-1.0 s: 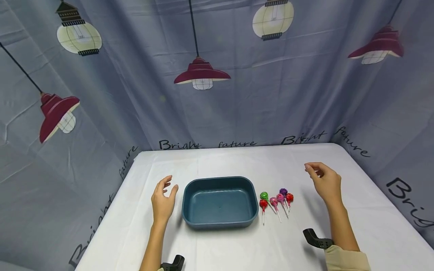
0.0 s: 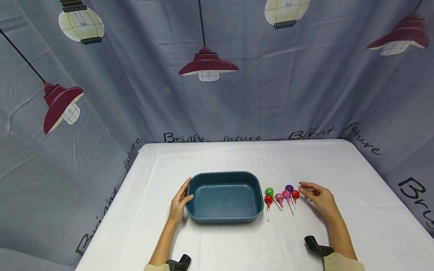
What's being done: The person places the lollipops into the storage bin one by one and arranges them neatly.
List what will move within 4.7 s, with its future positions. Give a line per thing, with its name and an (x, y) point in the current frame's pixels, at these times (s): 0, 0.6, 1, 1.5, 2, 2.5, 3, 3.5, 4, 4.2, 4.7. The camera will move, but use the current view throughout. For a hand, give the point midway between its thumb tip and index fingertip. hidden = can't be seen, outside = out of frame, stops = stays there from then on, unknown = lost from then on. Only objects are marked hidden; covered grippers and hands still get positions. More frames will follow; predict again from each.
red lollipop: (296, 195) (296, 195) (295, 195) (296, 195) (298, 197) (303, 198) (300, 192) (279, 184) (249, 174) (238, 173) (216, 181)
right hand: (306, 186) (302, 192) (301, 192) (302, 193) (304, 194) (309, 194) (306, 190) (285, 182) (255, 172) (243, 171) (221, 180)

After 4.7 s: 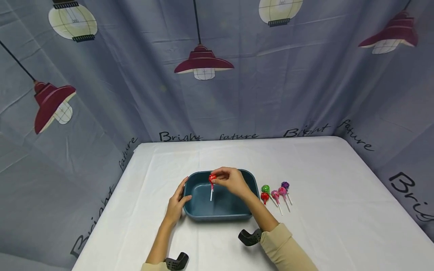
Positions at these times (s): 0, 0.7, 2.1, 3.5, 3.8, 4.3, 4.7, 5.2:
red lollipop: (212, 179) (199, 185) (201, 192) stops
right hand: (217, 178) (203, 183) (206, 191) (208, 188) (213, 185) (238, 172) (273, 162) (297, 165)

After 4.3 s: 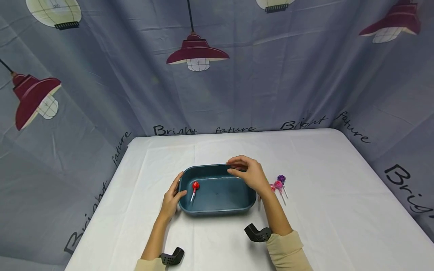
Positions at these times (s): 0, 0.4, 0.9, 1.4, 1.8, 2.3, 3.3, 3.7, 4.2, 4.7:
purple lollipop: (281, 179) (281, 179) (281, 179) (281, 179) (281, 179) (281, 178) (283, 180) (284, 176) (271, 168) (245, 163)
right hand: (234, 167) (270, 156) (293, 159) (294, 166) (290, 170) (288, 174) (288, 177) (290, 173) (278, 166) (252, 162)

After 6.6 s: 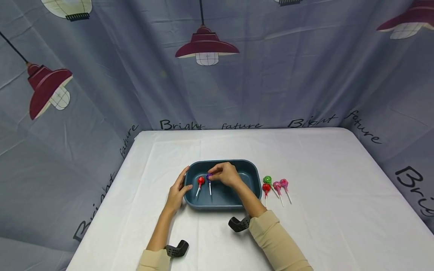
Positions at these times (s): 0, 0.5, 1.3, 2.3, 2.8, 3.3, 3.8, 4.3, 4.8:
right hand: (214, 175) (214, 177) (214, 179) (213, 179) (215, 176) (224, 172) (253, 163) (286, 163) (289, 178)

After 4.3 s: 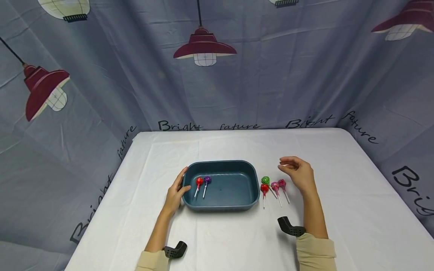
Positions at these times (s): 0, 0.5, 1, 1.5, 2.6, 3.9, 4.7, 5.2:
pink lollipop: (282, 184) (282, 184) (282, 183) (283, 183) (271, 171) (220, 168) (216, 178) (216, 179)
right hand: (284, 163) (287, 178) (284, 182) (286, 183) (275, 172) (225, 167) (220, 177) (220, 179)

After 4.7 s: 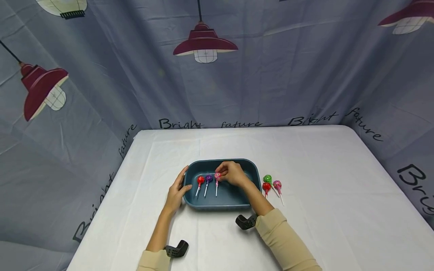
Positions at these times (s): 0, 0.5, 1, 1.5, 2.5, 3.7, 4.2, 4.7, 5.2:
pink lollipop: (277, 185) (277, 185) (277, 185) (277, 185) (277, 185) (279, 185) (273, 181) (259, 175) (246, 168)
right hand: (222, 176) (221, 178) (222, 178) (223, 175) (271, 168) (283, 184) (277, 181) (264, 175) (251, 169)

